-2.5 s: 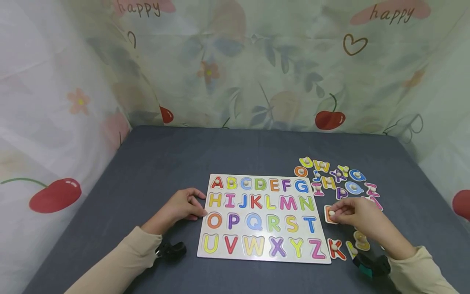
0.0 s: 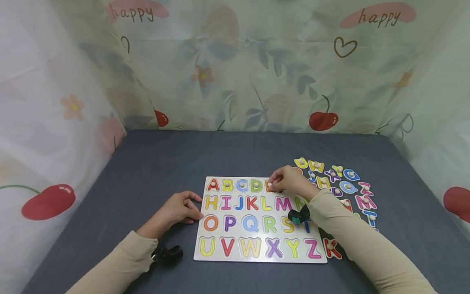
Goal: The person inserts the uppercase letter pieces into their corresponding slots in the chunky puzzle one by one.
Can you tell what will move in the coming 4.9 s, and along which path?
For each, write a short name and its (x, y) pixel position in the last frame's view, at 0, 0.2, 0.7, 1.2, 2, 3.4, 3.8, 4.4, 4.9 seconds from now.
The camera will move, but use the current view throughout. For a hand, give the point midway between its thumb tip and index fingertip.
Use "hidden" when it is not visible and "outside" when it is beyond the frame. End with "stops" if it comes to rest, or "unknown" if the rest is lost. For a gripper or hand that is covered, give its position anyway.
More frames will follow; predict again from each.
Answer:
purple letter F piece: hidden hidden hidden (376, 238) (376, 238) (376, 237) (378, 235) (322, 189) (292, 180)
right hand: (268, 186) (268, 186) (276, 177) (313, 168) (353, 174) (371, 234) (373, 230) (320, 189) (292, 179)

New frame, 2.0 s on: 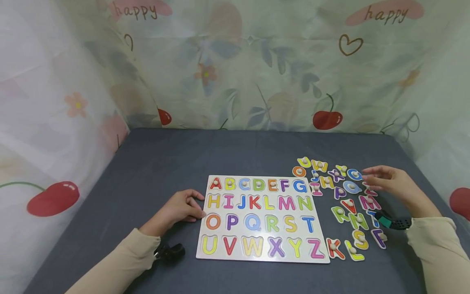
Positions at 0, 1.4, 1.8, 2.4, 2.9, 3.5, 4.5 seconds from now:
purple letter F piece: (380, 238) (380, 238) (382, 236) (325, 189) (295, 179) (285, 184) (284, 185)
right hand: (357, 174) (375, 235) (376, 230) (323, 188) (294, 179) (283, 183) (283, 183)

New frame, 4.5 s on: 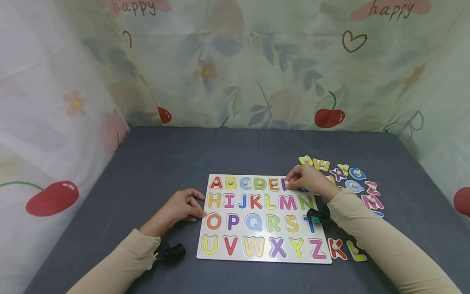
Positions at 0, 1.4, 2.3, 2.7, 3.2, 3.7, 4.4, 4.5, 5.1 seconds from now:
blue letter G piece: (357, 173) (357, 173) (357, 173) (356, 173) (339, 162) (308, 173) (301, 184) stops
right hand: (284, 183) (348, 159) (350, 173) (351, 171) (333, 163) (306, 174) (300, 182) stops

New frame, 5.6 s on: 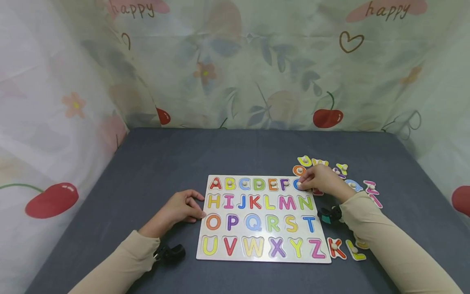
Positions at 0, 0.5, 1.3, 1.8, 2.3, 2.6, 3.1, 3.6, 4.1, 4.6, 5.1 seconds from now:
yellow letter H piece: (328, 182) (328, 182) (328, 182) (328, 182) (327, 181) (327, 181) (317, 174) (268, 180) (231, 187) (213, 201) (213, 201)
right hand: (297, 184) (296, 184) (325, 164) (325, 176) (323, 179) (323, 180) (314, 175) (269, 180) (232, 188) (215, 198) (215, 199)

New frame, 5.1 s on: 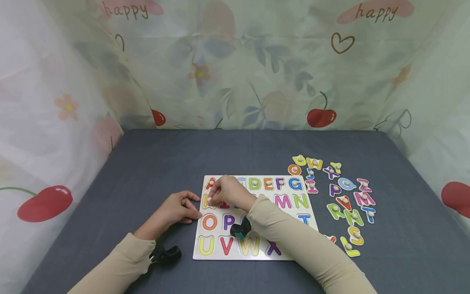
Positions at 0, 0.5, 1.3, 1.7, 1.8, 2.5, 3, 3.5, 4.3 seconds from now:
pink letter I piece: (311, 186) (311, 186) (311, 186) (311, 186) (311, 186) (311, 186) (311, 186) (311, 187) (302, 177)
right hand: (211, 200) (210, 200) (211, 196) (239, 181) (249, 179) (309, 170) (309, 183) (308, 185) (299, 177)

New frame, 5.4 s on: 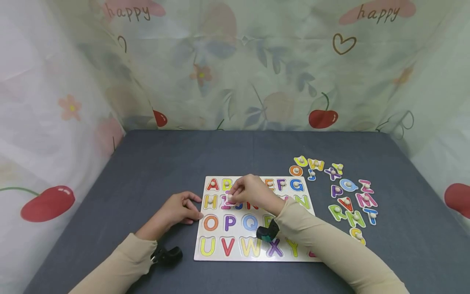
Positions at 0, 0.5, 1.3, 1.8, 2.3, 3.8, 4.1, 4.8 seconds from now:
blue letter J piece: (311, 175) (311, 175) (311, 175) (311, 175) (311, 175) (312, 175) (306, 171) (257, 189)
right hand: (231, 197) (224, 201) (225, 201) (225, 198) (265, 172) (310, 173) (303, 169) (256, 188)

